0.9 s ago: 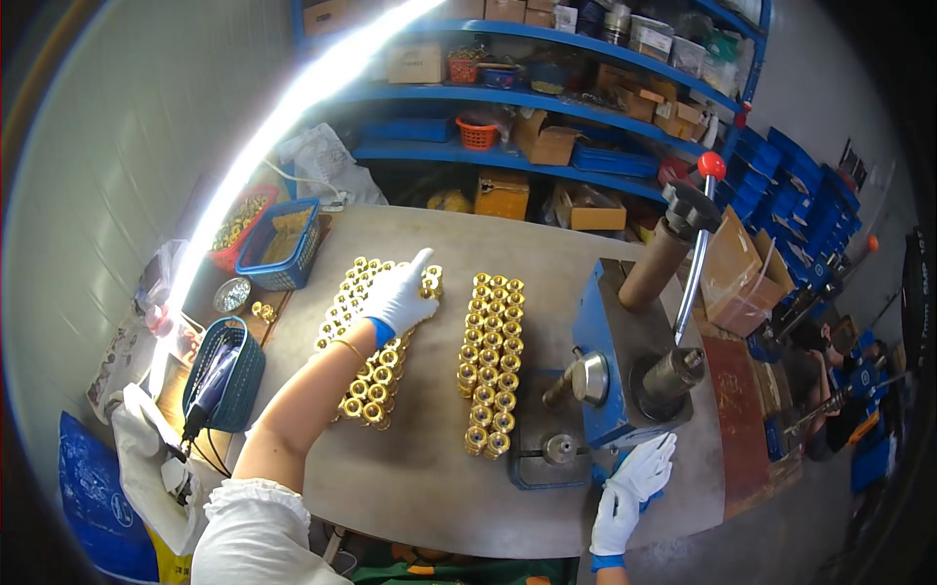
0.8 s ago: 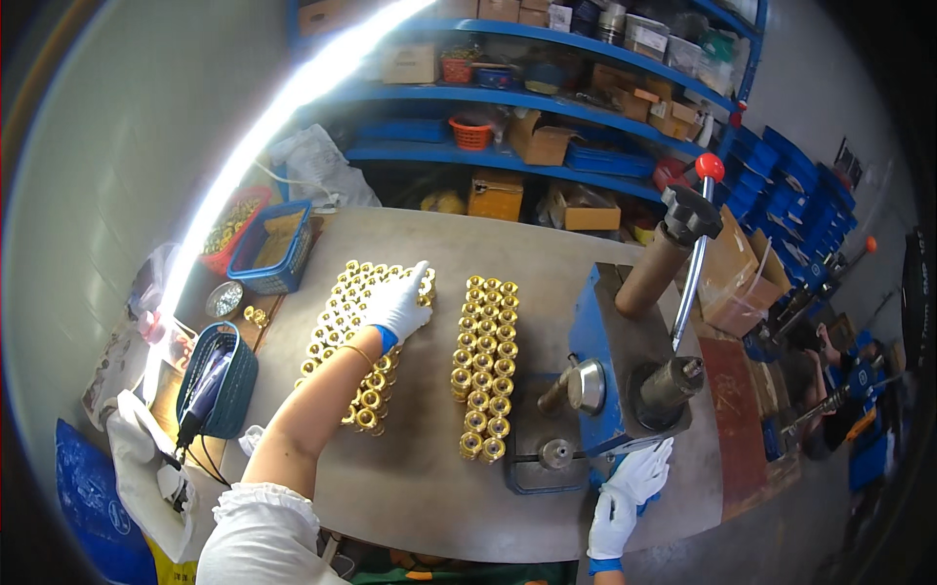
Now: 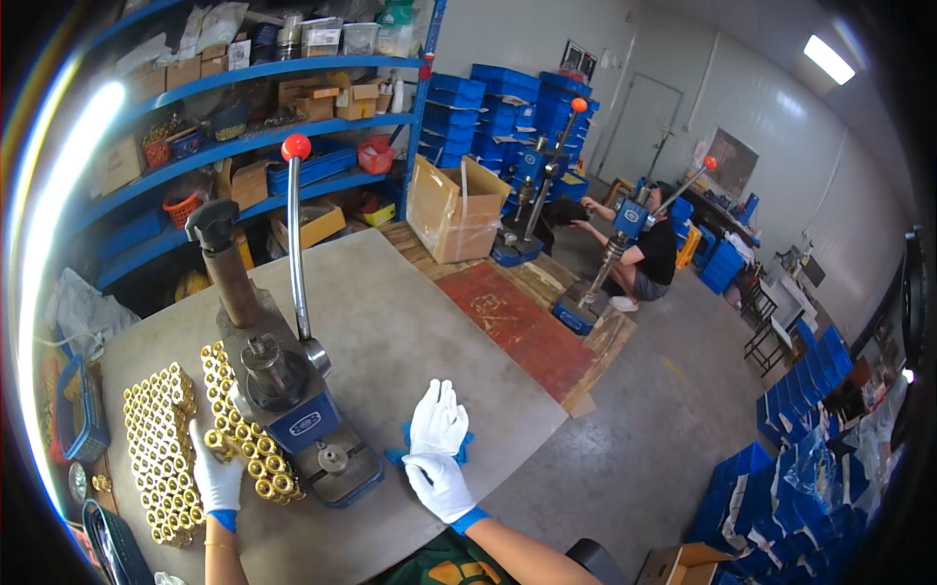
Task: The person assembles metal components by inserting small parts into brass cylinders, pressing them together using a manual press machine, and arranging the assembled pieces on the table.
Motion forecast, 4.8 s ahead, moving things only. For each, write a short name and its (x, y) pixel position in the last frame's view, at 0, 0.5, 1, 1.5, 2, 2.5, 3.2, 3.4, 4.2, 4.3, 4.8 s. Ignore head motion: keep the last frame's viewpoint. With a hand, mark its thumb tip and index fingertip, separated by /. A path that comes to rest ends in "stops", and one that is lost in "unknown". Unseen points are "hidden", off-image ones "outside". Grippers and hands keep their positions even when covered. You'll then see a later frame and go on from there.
press lever with red knob: (294, 241) (294, 241) (421, 369) (378, 416) (341, 235) (282, 243) stops
brass cylinder: (220, 443) (319, 453) (330, 451) (326, 462) (320, 444) (338, 471) (364, 553) (369, 524) (185, 412) (181, 407) hidden
left hand: (233, 456)/(189, 420) (331, 466)/(314, 440) (338, 460)/(318, 436) (335, 470)/(320, 449) (332, 453)/(313, 423) (320, 467)/(311, 463) (366, 521)/(375, 487) (347, 495)/(365, 487) (197, 416)/(171, 386) (190, 413)/(164, 379) (246, 434)/(204, 397)
right hand: (409, 467)/(406, 462) (391, 431)/(390, 411) (592, 250)/(466, 249) (394, 456)/(414, 466) (421, 147)/(362, 146) (363, 470)/(358, 498) (378, 545)/(361, 518) (382, 540)/(368, 513) (425, 458)/(423, 458) stops

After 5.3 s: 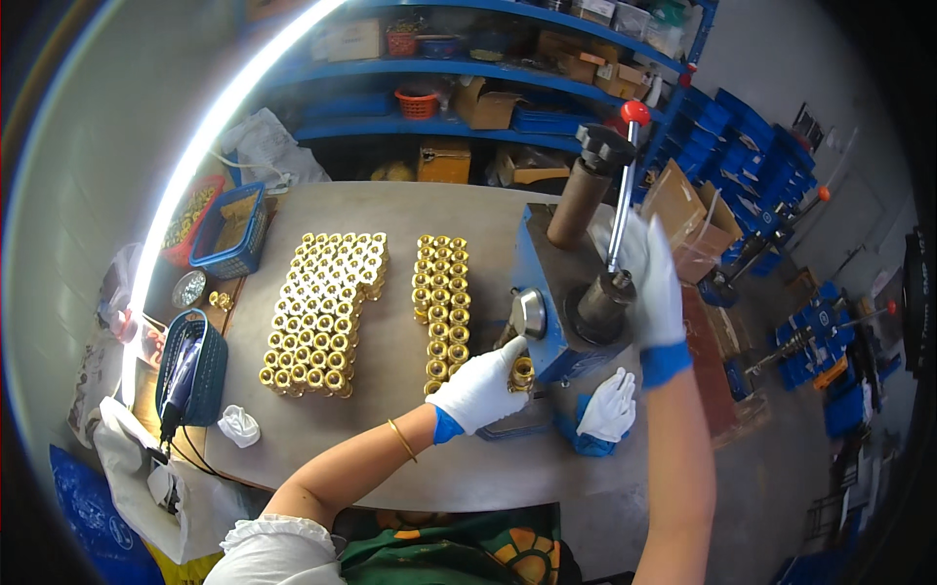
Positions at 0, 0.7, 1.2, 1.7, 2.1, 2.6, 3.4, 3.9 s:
press lever with red knob: (624, 197) (613, 410) (719, 328) (653, 226) stops
brass cylinder: (521, 371) (521, 388) (522, 383) (470, 390) (498, 419) (535, 451) (527, 441) (374, 286)
left hand: (530, 393)/(529, 349) (531, 399)/(526, 371) (544, 394)/(535, 356) (462, 383)/(453, 370) (478, 414)/(474, 400) (517, 442)/(520, 432) (505, 429)/(507, 427) (382, 297)/(370, 258)
right hand: (661, 224)/(628, 216) (593, 458)/(607, 473) (772, 378)/(741, 303) (548, 285)/(537, 271) (554, 379)/(547, 365) (552, 458)/(551, 446) (545, 447)/(543, 451) (572, 465)/(556, 472)

